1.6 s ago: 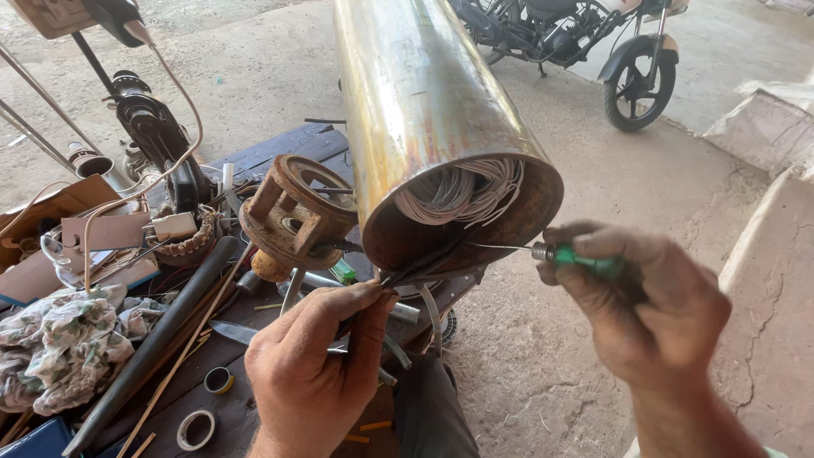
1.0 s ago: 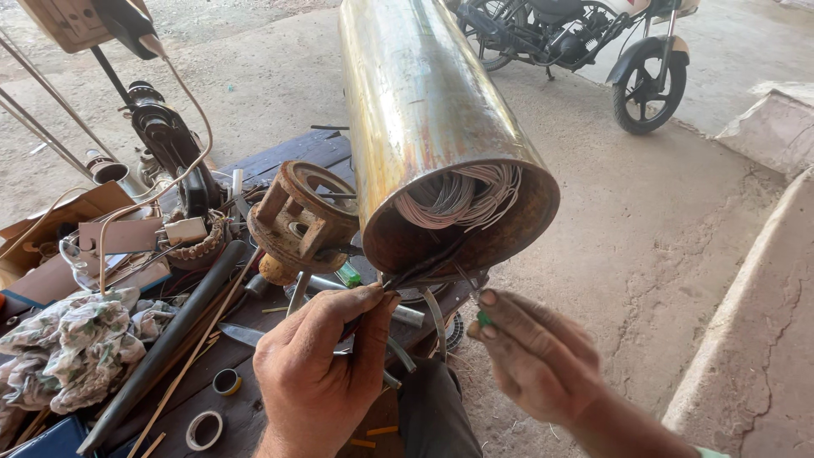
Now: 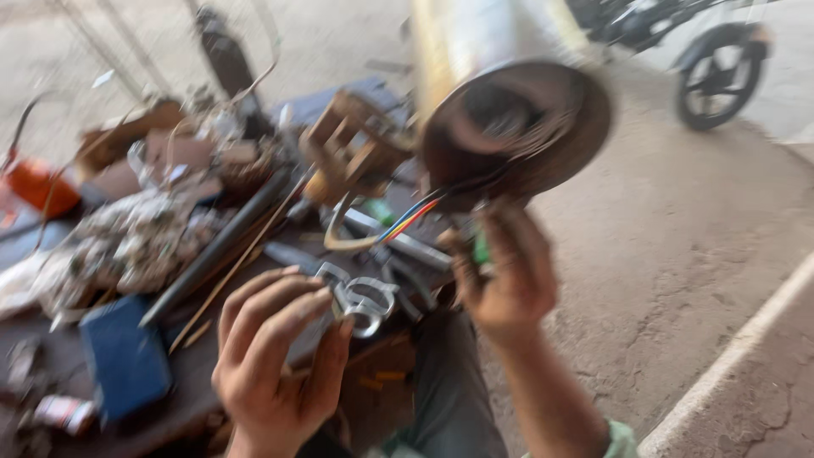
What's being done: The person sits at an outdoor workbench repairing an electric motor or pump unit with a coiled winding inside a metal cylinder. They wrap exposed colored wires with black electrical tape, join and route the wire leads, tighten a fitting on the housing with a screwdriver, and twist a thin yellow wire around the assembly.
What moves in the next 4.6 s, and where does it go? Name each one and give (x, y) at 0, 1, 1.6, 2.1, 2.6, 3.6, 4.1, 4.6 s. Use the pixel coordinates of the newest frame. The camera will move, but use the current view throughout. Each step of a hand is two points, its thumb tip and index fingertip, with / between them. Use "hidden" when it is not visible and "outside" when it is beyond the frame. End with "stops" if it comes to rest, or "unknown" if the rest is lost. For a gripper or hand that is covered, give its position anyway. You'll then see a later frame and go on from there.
thin yellow binding strip: hidden hidden hidden hidden hidden hidden (497, 341) (421, 385)
left hand: (340, 313)/(320, 294) (375, 399)/(375, 392) (385, 399)/(385, 394) (386, 400)/(386, 396) (398, 394)/(395, 385) (457, 264)/(457, 253) (515, 294)/(515, 279) (466, 423)/(463, 400)
right hand: (448, 236)/(485, 212) (504, 317)/(507, 312) (520, 295)/(517, 296) (523, 316)/(529, 305) (412, 328)/(413, 324) (443, 243)/(439, 242) (443, 332)/(433, 328) (449, 343)/(442, 336)

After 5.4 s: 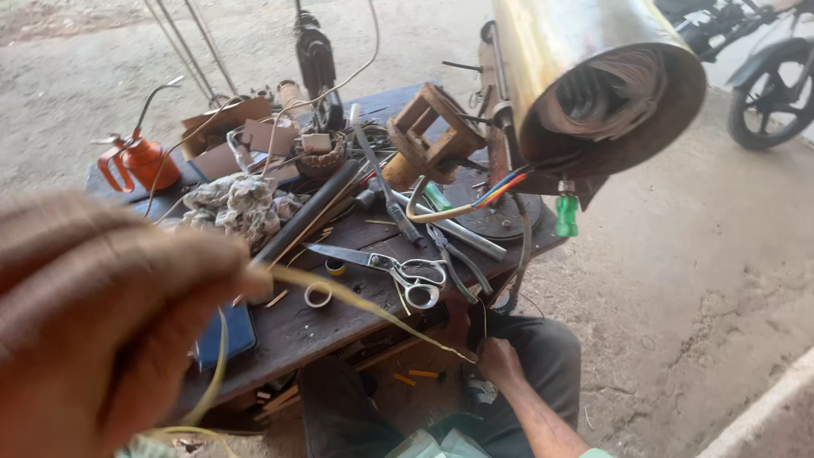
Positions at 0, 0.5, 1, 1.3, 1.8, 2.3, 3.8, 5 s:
thin yellow binding strip: (343, 295) (343, 248) (472, 241) (456, 307) (458, 340) (512, 378) (529, 323) (666, 135)
left hand: (258, 292)/(244, 265) (409, 327)/(403, 313) (396, 227)/(387, 215) (391, 208)/(382, 198) (445, 234)/(442, 224) (549, 338)/(565, 324) (527, 276)/(528, 267) (576, 180)/(599, 204)
right hand: (475, 345)/(473, 345) (472, 318)/(468, 299) (550, 282)/(540, 277) (513, 287)/(505, 282) (493, 328)/(488, 317) (565, 347)/(511, 284) (543, 290)/(538, 286) (684, 151)/(698, 144)

